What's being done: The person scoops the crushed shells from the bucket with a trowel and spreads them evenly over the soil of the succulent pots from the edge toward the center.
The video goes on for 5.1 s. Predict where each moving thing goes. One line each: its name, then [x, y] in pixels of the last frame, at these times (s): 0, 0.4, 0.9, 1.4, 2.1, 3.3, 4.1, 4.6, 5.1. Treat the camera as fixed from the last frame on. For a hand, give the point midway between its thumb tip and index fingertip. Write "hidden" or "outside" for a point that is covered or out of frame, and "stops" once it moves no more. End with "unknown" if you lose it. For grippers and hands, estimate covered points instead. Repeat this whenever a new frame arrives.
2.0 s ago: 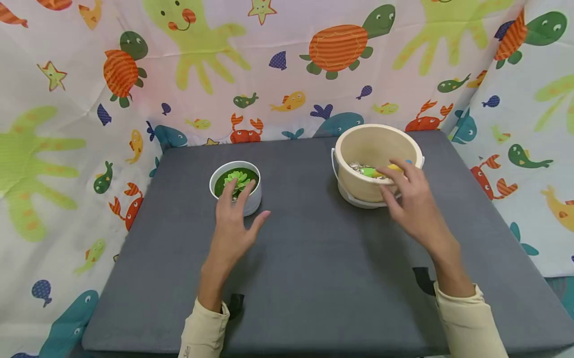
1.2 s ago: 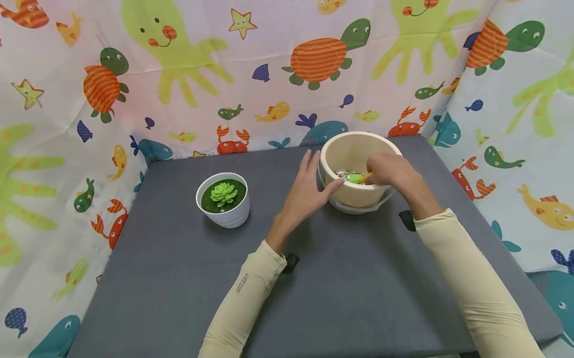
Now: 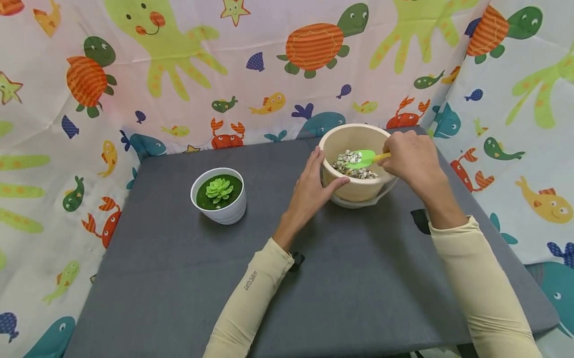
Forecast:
green trowel with yellow handle: [370, 158] [374, 155] [367, 144] [292, 164] [254, 180] [256, 170] [378, 136] [367, 159] [361, 164]
white pot with green succulent: [219, 196] [219, 196] [219, 196] [219, 196] [247, 194] [251, 195] [259, 193] stops
left hand: [337, 164] [336, 164] [295, 164] [204, 186] [240, 191] [247, 198] [255, 191] [310, 164] [339, 167]
right hand: [383, 160] [388, 158] [383, 148] [312, 166] [268, 180] [281, 167] [402, 138] [381, 157] [376, 162]

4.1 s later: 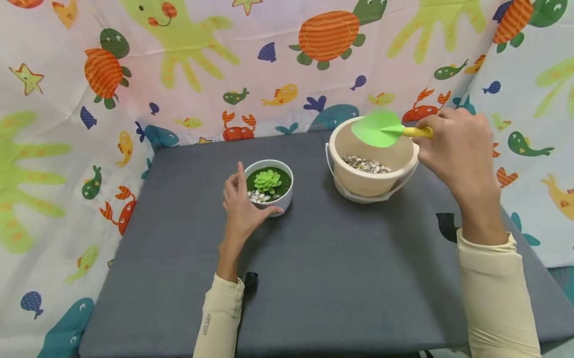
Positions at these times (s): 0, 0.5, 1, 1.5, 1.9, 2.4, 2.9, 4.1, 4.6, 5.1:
green trowel with yellow handle: [393, 129] [380, 154] [374, 159] [375, 151] [382, 147] [393, 143] [346, 150] [274, 174] [269, 171] [279, 159]
left hand: [265, 184] [321, 158] [351, 161] [350, 161] [349, 161] [347, 161] [296, 169] [258, 183] [257, 186] [253, 184]
right hand: [418, 131] [395, 152] [390, 157] [392, 150] [404, 147] [415, 143] [370, 149] [290, 173] [286, 166] [301, 158]

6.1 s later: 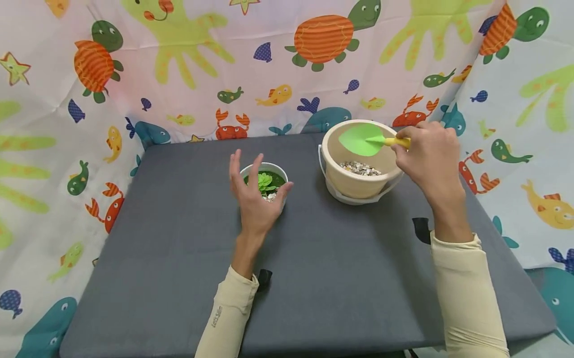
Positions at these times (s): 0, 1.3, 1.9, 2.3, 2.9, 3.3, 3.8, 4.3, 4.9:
green trowel with yellow handle: [377, 140] [361, 166] [368, 156] [375, 153] [375, 149] [339, 151] [297, 164] [274, 179] [267, 178]
left hand: [280, 169] [344, 163] [344, 163] [343, 163] [324, 163] [275, 172] [251, 187] [252, 189] [253, 192]
right hand: [398, 140] [376, 158] [388, 149] [396, 146] [399, 143] [366, 145] [318, 157] [287, 173] [280, 175]

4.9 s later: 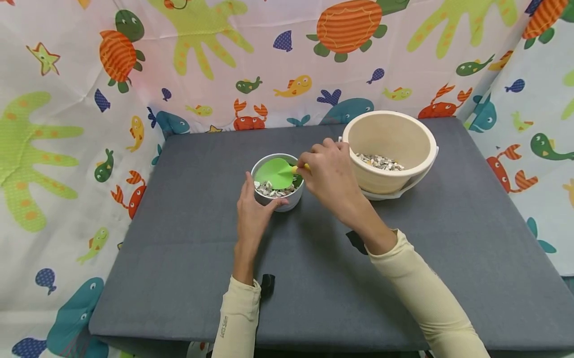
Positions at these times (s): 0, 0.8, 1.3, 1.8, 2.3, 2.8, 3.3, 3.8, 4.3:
green trowel with yellow handle: [286, 172] [305, 149] [402, 127] [400, 155] [387, 160] [386, 156] [387, 152] [396, 149] [391, 145]
left hand: [270, 186] [277, 196] [296, 181] [356, 158] [363, 162] [363, 162] [363, 162] [361, 161] [339, 162]
right hand: [299, 169] [328, 149] [422, 126] [418, 150] [405, 157] [402, 149] [410, 145] [425, 143] [426, 138]

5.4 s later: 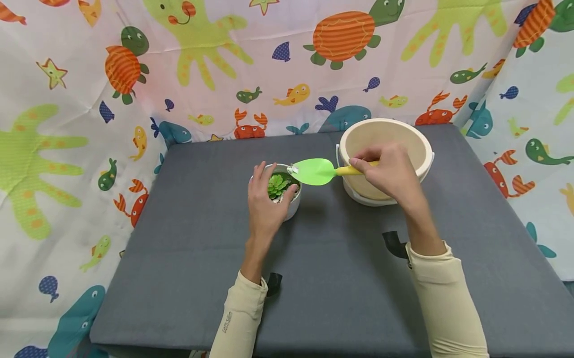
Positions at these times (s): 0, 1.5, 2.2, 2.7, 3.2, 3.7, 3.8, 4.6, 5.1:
green trowel with yellow handle: [328, 172] [297, 167] [397, 153] [386, 162] [382, 166] [381, 162] [384, 160] [397, 153] [393, 145]
left hand: [289, 175] [268, 196] [318, 172] [362, 167] [364, 168] [366, 167] [364, 168] [363, 168] [333, 164]
right hand: [353, 162] [320, 164] [415, 145] [397, 159] [399, 158] [405, 150] [406, 148] [428, 140] [428, 136]

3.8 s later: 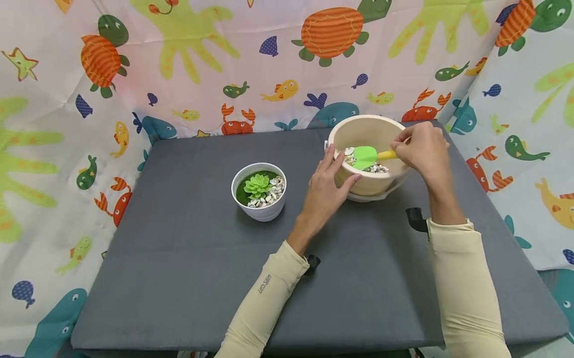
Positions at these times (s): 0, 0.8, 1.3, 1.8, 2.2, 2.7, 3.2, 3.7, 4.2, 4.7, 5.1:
green trowel with yellow handle: [372, 157] [385, 150] [381, 142] [347, 152] [310, 162] [285, 175] [273, 183] [267, 179] [272, 172] [301, 157] [381, 137]
left hand: [352, 165] [352, 165] [322, 161] [272, 170] [251, 183] [252, 188] [253, 190] [252, 192] [252, 202] [253, 204] [259, 177]
right hand: [393, 145] [415, 137] [415, 132] [378, 140] [338, 148] [308, 161] [291, 170] [284, 172] [293, 169] [329, 154] [405, 137]

